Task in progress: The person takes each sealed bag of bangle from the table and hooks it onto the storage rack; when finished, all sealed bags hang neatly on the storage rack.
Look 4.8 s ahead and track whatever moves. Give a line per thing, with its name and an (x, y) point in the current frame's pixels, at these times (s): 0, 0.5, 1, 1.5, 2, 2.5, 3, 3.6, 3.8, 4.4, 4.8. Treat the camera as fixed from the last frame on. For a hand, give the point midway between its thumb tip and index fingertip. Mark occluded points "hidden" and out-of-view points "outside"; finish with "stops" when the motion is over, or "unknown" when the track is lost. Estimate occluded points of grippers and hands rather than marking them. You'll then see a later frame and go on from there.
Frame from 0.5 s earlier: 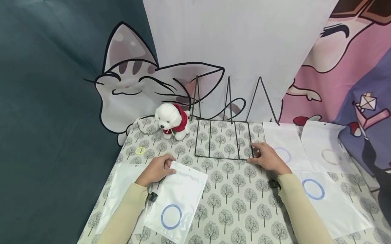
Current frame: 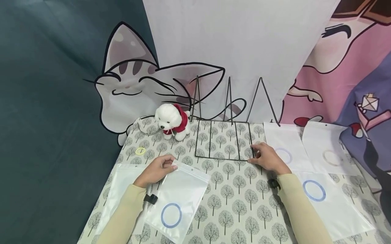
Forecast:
sealed bag with blue bangle: (177, 201) (184, 192) (193, 168) (193, 144) (193, 137) (194, 128) (195, 116) (196, 109) stops
left hand: (176, 167) (177, 159) (173, 147) (170, 130) (170, 123) (173, 113) (176, 102) (178, 97) (178, 98) (164, 113) (153, 134)

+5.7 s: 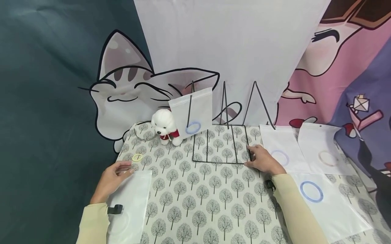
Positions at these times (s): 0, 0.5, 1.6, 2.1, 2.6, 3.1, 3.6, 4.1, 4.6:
sealed bag with white bangle: (127, 205) (127, 205) (135, 205) (150, 194) (168, 171) (183, 153) (188, 144) (190, 143) (192, 131)
left hand: (130, 167) (127, 173) (128, 170) (138, 167) (150, 156) (166, 136) (173, 128) (176, 124) (179, 113)

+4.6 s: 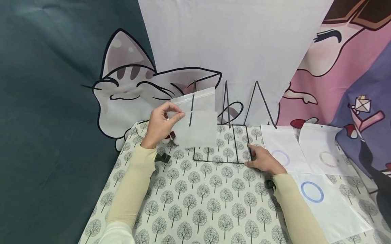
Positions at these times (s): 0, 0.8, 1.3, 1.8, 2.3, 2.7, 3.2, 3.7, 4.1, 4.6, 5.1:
sealed bag with white bangle: (194, 129) (194, 119) stops
left hand: (181, 112) (183, 102) (169, 107) (173, 131) (194, 150) (197, 156) stops
right hand: (247, 154) (247, 154) (246, 154) (247, 154) (247, 154) (246, 154) (247, 154) (247, 154) (263, 144) (297, 129) (322, 122)

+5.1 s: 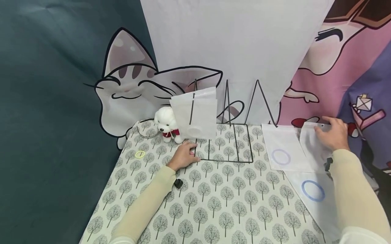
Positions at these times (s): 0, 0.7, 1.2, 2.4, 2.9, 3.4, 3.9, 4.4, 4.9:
sealed bag with beige bangle: (316, 149) (312, 149) (314, 151) (323, 149) (323, 150) (324, 151) (283, 153) (249, 155) (233, 144)
right hand: (323, 121) (320, 134) (323, 135) (349, 133) unknown

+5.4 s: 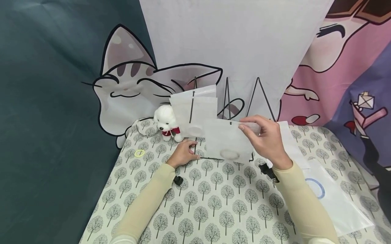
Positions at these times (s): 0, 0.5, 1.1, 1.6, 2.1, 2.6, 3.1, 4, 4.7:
sealed bag with beige bangle: (230, 140) (230, 134) (226, 119) (231, 111) (229, 115) stops
sealed bag with lavender bangle: (290, 144) (290, 144) (290, 144) (290, 144) (290, 144) (290, 144) (290, 144) (274, 145) (282, 146)
right hand: (241, 125) (239, 115) (236, 100) (236, 93) (244, 100) (259, 111) (274, 119) (284, 126) (291, 121)

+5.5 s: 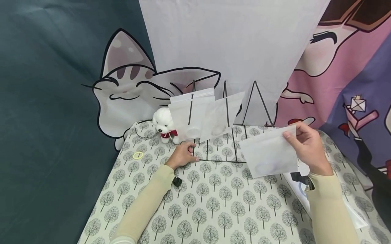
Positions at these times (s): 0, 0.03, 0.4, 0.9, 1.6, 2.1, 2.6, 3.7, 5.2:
sealed bag with lavender bangle: (270, 152) (269, 152) (246, 151) (228, 144) (226, 137) (224, 127) (224, 119) stops
sealed bag with blue bangle: (299, 190) (299, 190) (299, 190) (299, 190) (299, 190) (299, 190) (299, 190) (299, 190) (314, 201)
right hand: (285, 134) (283, 134) (266, 138) (248, 132) (245, 123) (243, 112) (243, 107) (280, 142) (309, 168)

